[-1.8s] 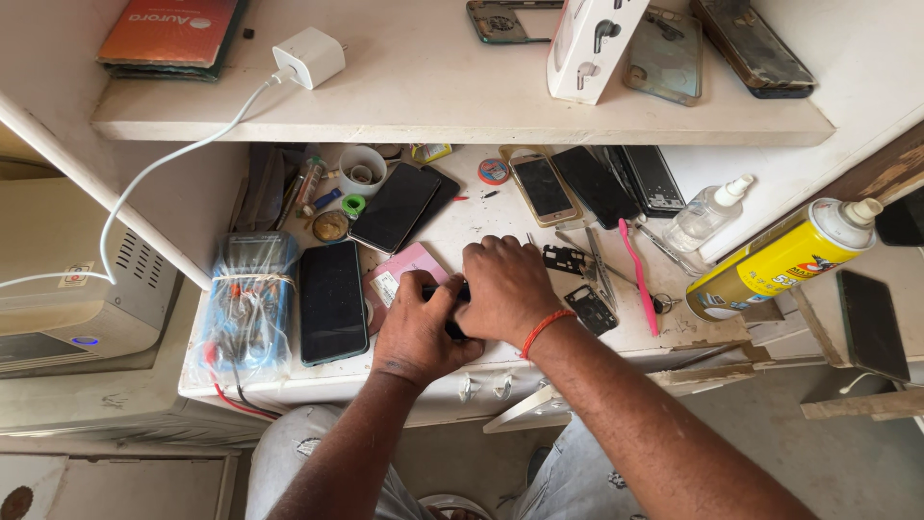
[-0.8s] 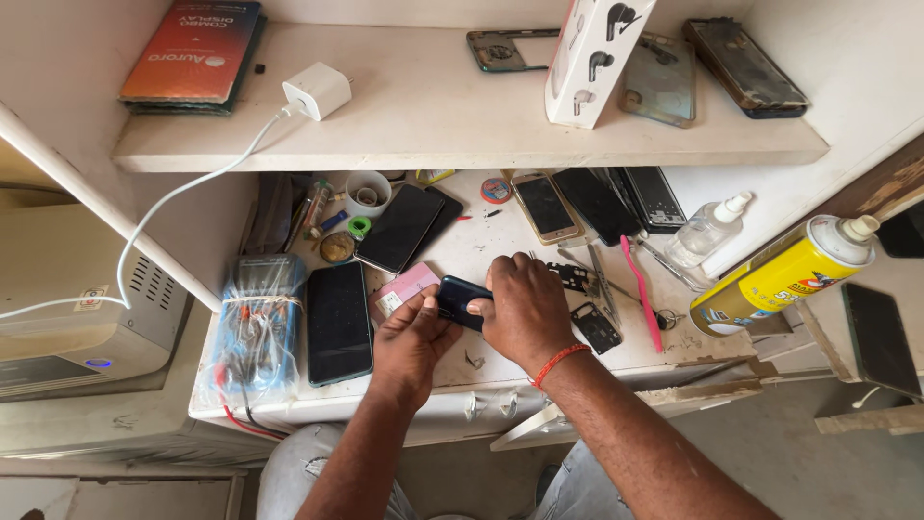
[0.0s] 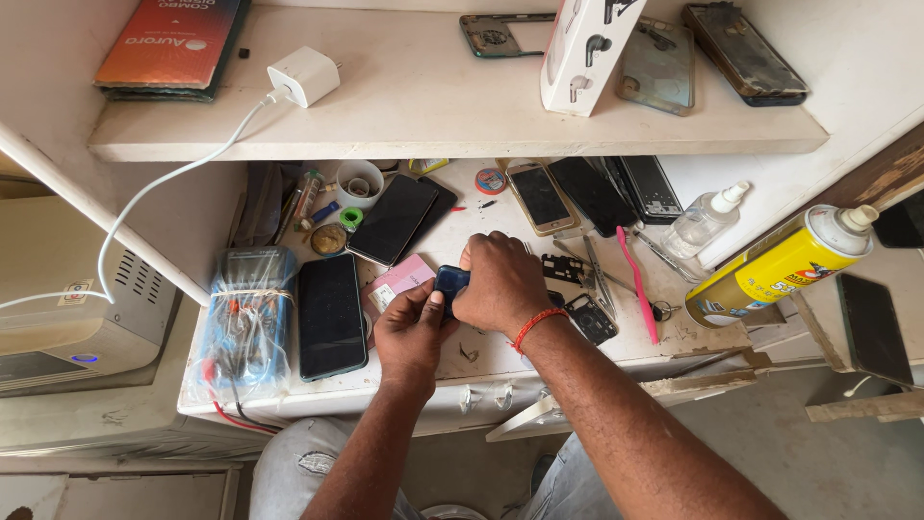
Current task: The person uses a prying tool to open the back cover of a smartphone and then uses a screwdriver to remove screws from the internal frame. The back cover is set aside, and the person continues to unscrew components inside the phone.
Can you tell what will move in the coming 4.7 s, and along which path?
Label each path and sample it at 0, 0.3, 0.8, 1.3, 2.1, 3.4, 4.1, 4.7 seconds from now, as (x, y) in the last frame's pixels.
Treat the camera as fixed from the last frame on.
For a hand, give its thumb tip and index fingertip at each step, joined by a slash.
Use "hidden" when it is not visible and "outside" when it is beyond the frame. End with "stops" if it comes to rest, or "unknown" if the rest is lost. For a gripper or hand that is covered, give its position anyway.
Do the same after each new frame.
blue phone back cover: (455, 285) (498, 297) (506, 298) (505, 299) (503, 315) (471, 317) stops
smartphone body with battery and black inner frame: (455, 292) (498, 302) (506, 303) (505, 306) (503, 319) (471, 319) (461, 317) (464, 318)
left hand: (439, 296)/(440, 287) (441, 295)/(444, 287) (439, 294)/(442, 290) (444, 296)/(446, 292) (450, 300)/(451, 294) (435, 277)/(452, 279) (445, 288)/(438, 300) (520, 434)/(503, 395)
right hand: (459, 294)/(473, 268) (442, 286)/(473, 266) (438, 290)/(464, 255) (442, 293)/(464, 255) (456, 296)/(457, 264) (469, 257)/(478, 256) (476, 366)/(492, 312) (479, 372)/(495, 315)

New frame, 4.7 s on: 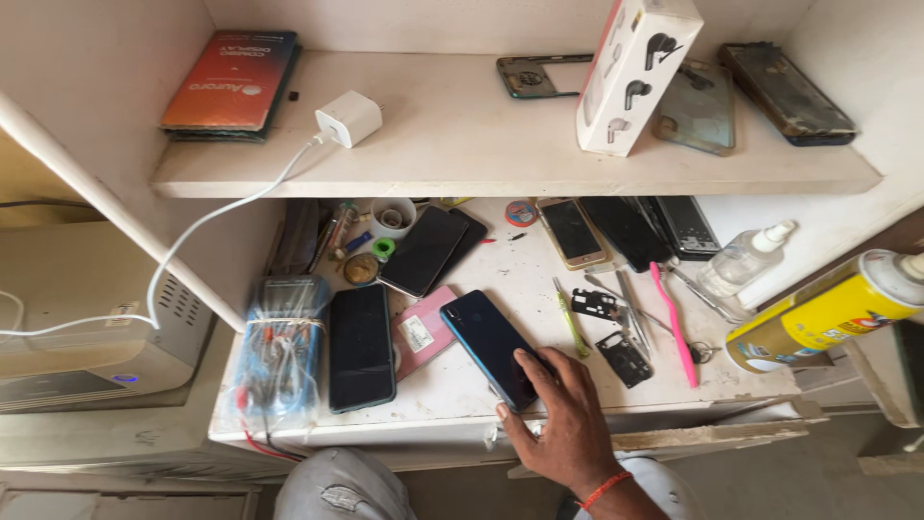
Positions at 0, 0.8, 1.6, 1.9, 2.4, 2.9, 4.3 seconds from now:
blue phone back cover: (494, 347) (490, 346) (497, 338) (507, 324) (524, 315) (518, 316) (470, 338)
smartphone body with battery and black inner frame: (491, 351) (487, 350) (485, 360) (494, 353) (494, 353) (501, 355) (511, 342)
left hand: (547, 478)/(529, 434) (500, 443)/(493, 391) (453, 368)/(432, 312) (451, 366)/(438, 321) (454, 366)/(440, 323) (473, 361)/(465, 317) (499, 322)/(415, 293)
right hand: (505, 408)/(522, 349) (503, 405)/(523, 347) (519, 384)/(531, 338) (541, 361)/(535, 344) (563, 340)/(561, 344) (548, 347)/(545, 331) (508, 419)/(509, 371)

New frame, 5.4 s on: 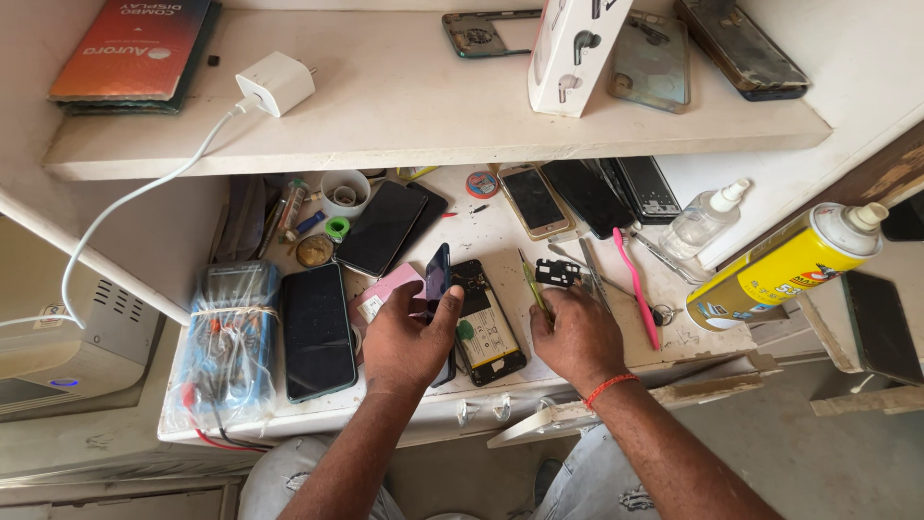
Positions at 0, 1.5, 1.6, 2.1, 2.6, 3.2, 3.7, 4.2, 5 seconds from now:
blue phone back cover: (439, 296) (416, 277) stops
small yellow-green screwdriver: (534, 286) (517, 283) (505, 297) (498, 311) (493, 316) (556, 297) (538, 282) stops
left hand: (461, 293)/(420, 292) (480, 344)/(472, 311) (480, 345)/(471, 312) (477, 346)/(469, 304) (475, 344)/(462, 315) (472, 345)/(460, 312) (472, 345)/(458, 309) (473, 346)/(460, 316) (473, 346)/(462, 320)
right hand: (538, 311)/(545, 302) (514, 299)/(505, 286) (507, 313)/(499, 298) (502, 331)/(485, 310) (500, 336)/(476, 302) (548, 286)/(523, 291) (539, 281)/(521, 283) stops

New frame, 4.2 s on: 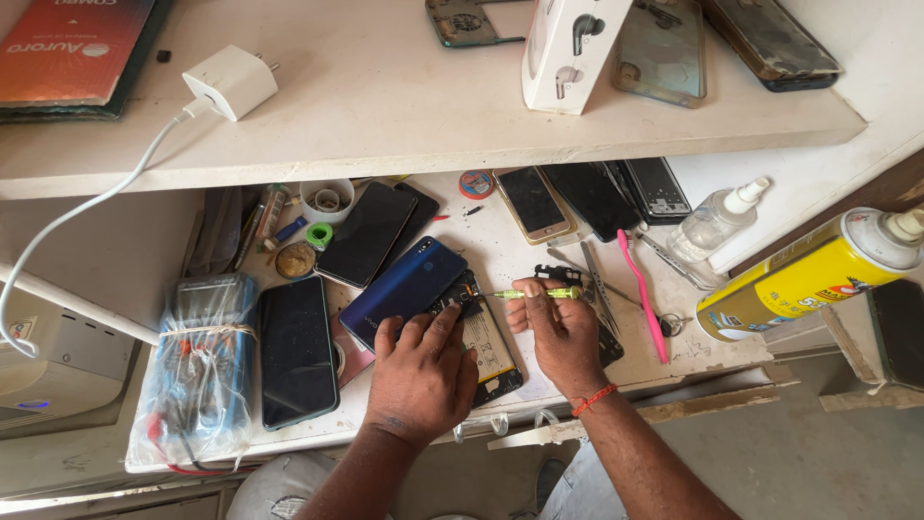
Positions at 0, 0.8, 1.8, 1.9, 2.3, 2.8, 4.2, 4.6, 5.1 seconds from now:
blue phone back cover: (404, 290) (404, 290) (404, 290) (404, 290) (404, 290) (404, 290) (404, 290) (404, 290) (410, 267)
small yellow-green screwdriver: (531, 293) (536, 291) (536, 284) (536, 283) (534, 278) (534, 276) (532, 313) (513, 320) (512, 320)
left hand: (469, 356)/(456, 323) (469, 356)/(458, 327) (473, 354)/(448, 306) (472, 353)/(448, 306) (472, 354)/(456, 321) (471, 355)/(464, 322) (472, 357)/(465, 319) (437, 334)/(403, 278) (403, 303)/(395, 276)
right hand: (531, 289)/(514, 291) (536, 285)/(518, 285) (538, 276)/(517, 283) (538, 275)/(517, 282) (536, 268)/(517, 281) (536, 264)/(520, 278) (517, 315)/(512, 289) (502, 330)/(497, 299) (502, 327)/(498, 298)

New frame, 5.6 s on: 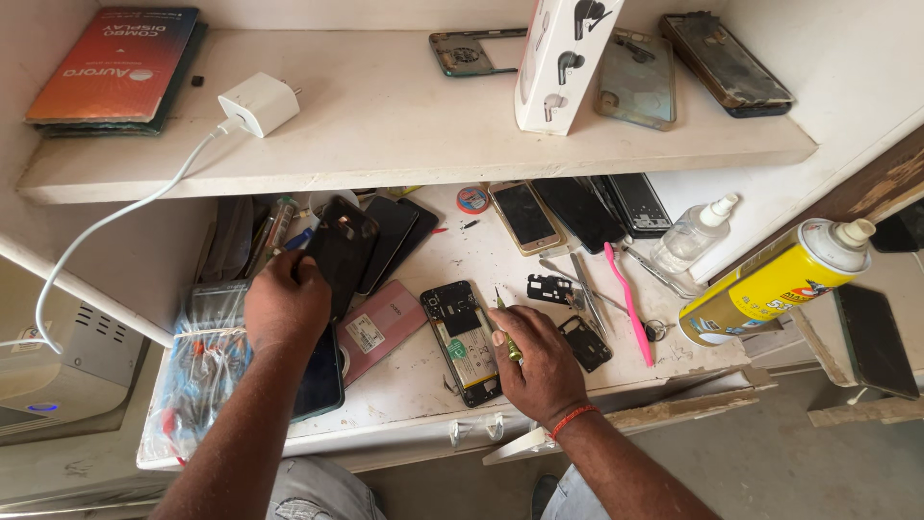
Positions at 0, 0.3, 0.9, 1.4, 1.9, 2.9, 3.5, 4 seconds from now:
blue phone back cover: (336, 257) (361, 270) stops
smartphone body with battery and black inner frame: (463, 342) (463, 342) (476, 343) (484, 346) (488, 346) stops
small yellow-green screwdriver: (507, 329) (507, 328) (520, 334) (540, 317) (510, 252) (480, 263) (473, 265) (484, 259)
left hand: (310, 259)/(302, 254) (392, 313)/(352, 274) (483, 385)/(459, 346) (470, 370)/(443, 328) (471, 376)/(449, 328) (475, 380)/(454, 330) (479, 383)/(450, 344) (478, 384)/(451, 345)
right hand: (498, 337)/(493, 310) (499, 337)/(494, 310) (508, 333)/(503, 314) (531, 319)/(524, 295) (506, 254)/(517, 210) (471, 269)/(472, 235) (460, 282)/(457, 241) (470, 276)/(471, 231)

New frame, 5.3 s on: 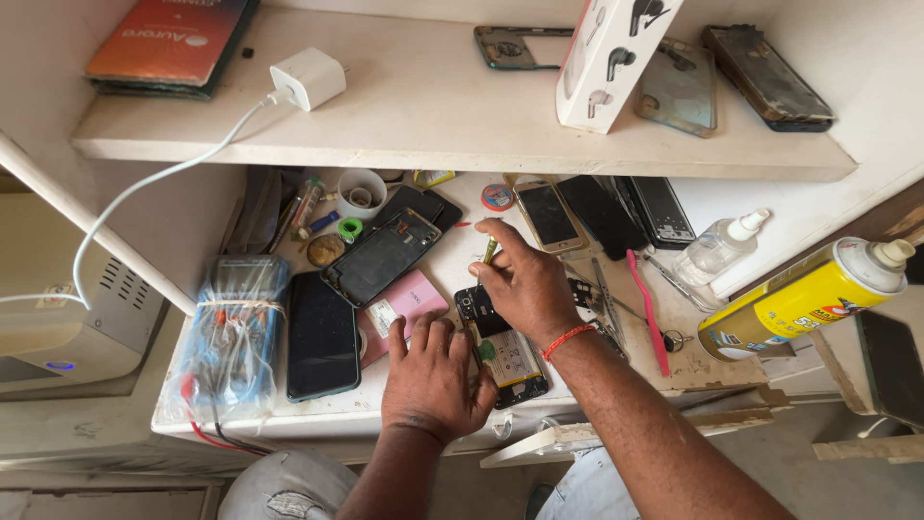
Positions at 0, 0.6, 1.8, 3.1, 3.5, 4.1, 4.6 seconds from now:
small yellow-green screwdriver: (489, 254) (487, 255) (470, 260) (477, 252) stops
right hand: (474, 268)/(481, 224) (470, 270)/(477, 225) (458, 270)/(458, 228) (467, 264)/(460, 218) stops

